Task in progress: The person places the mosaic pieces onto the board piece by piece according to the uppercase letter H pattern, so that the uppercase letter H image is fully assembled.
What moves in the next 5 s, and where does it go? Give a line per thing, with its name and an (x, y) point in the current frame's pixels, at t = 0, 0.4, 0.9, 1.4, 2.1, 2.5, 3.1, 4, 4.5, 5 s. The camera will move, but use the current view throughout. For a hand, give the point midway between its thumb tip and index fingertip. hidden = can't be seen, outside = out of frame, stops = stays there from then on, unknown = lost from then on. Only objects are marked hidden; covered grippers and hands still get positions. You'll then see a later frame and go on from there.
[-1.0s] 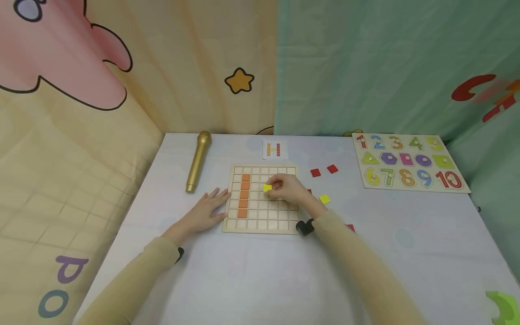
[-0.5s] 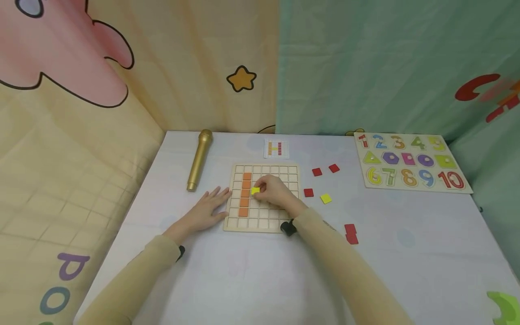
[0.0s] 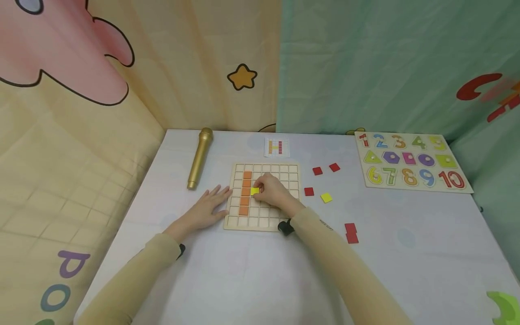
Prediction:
yellow square tile: (326, 198) (326, 198) (326, 198) (326, 197) (326, 197) (326, 197) (326, 198) (297, 185) (274, 183) (264, 187)
right hand: (252, 193) (252, 194) (256, 190) (306, 184) (326, 196) (324, 197) (326, 200) (296, 186) (272, 185) (261, 189)

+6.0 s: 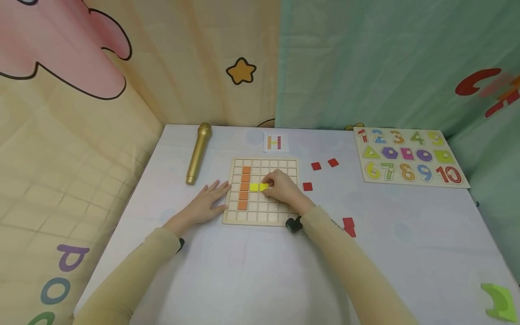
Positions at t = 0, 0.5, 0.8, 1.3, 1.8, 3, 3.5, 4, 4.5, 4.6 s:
red square tile: (308, 186) (308, 186) (308, 186) (308, 186) (307, 187) (307, 185) (299, 173) (278, 165) (275, 169) (274, 170)
right hand: (260, 189) (261, 186) (277, 174) (305, 174) (306, 184) (306, 187) (296, 174) (276, 166) (273, 171) (272, 171)

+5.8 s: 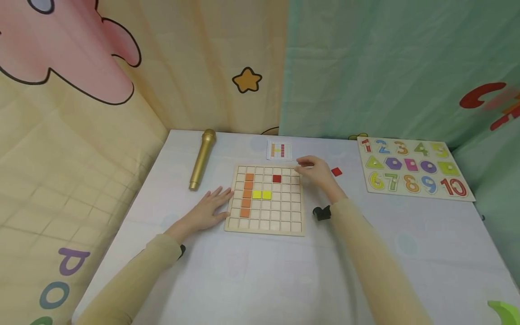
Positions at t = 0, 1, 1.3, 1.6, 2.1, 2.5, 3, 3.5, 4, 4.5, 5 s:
red square tile: hidden (319, 174) (319, 175) (319, 175) (313, 173) (292, 177) (278, 185) stops
right hand: (295, 165) (319, 172) (319, 173) (318, 175) (311, 174) (289, 178) (275, 186) (274, 187) (273, 188) (299, 171) (334, 165)

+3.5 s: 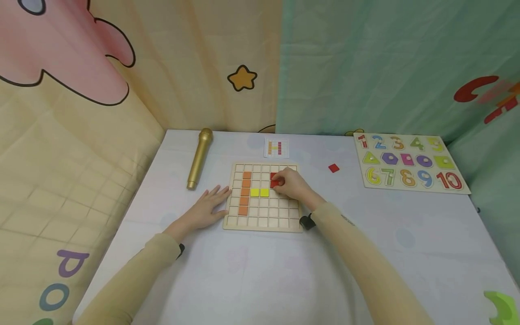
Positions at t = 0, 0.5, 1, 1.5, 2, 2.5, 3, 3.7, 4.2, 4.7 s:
red square tile: (333, 168) (333, 168) (333, 168) (333, 168) (333, 168) (333, 167) (333, 168) (297, 173) (276, 188) (275, 191)
right hand: (271, 185) (270, 186) (296, 168) (330, 162) (336, 162) (332, 167) (333, 170) (293, 175) (271, 191) (271, 194)

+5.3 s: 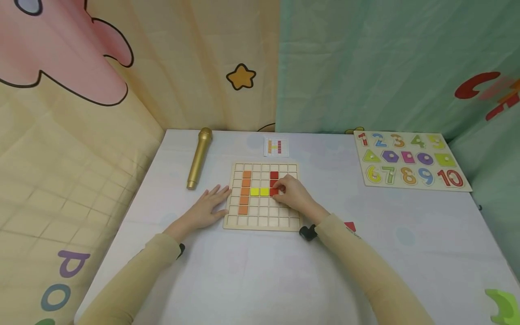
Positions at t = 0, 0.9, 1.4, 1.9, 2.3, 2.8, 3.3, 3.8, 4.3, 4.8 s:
red square tile: (350, 226) (350, 226) (350, 226) (350, 226) (350, 226) (349, 224) (349, 225) (349, 223) (309, 201) (277, 196)
right hand: (271, 194) (294, 195) (329, 209) (351, 217) (356, 222) (354, 226) (351, 226) (350, 224) (310, 203) (275, 199)

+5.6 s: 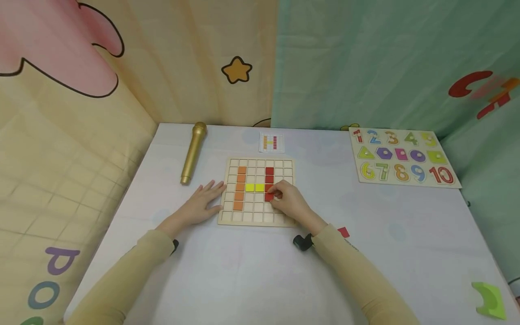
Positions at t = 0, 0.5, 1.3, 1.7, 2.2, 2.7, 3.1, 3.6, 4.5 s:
red square tile: (344, 232) (344, 232) (344, 232) (344, 232) (343, 232) (343, 231) (328, 216) (286, 201) (269, 206)
right hand: (268, 198) (271, 202) (343, 227) (345, 231) (342, 234) (343, 232) (327, 219) (283, 203) (265, 208)

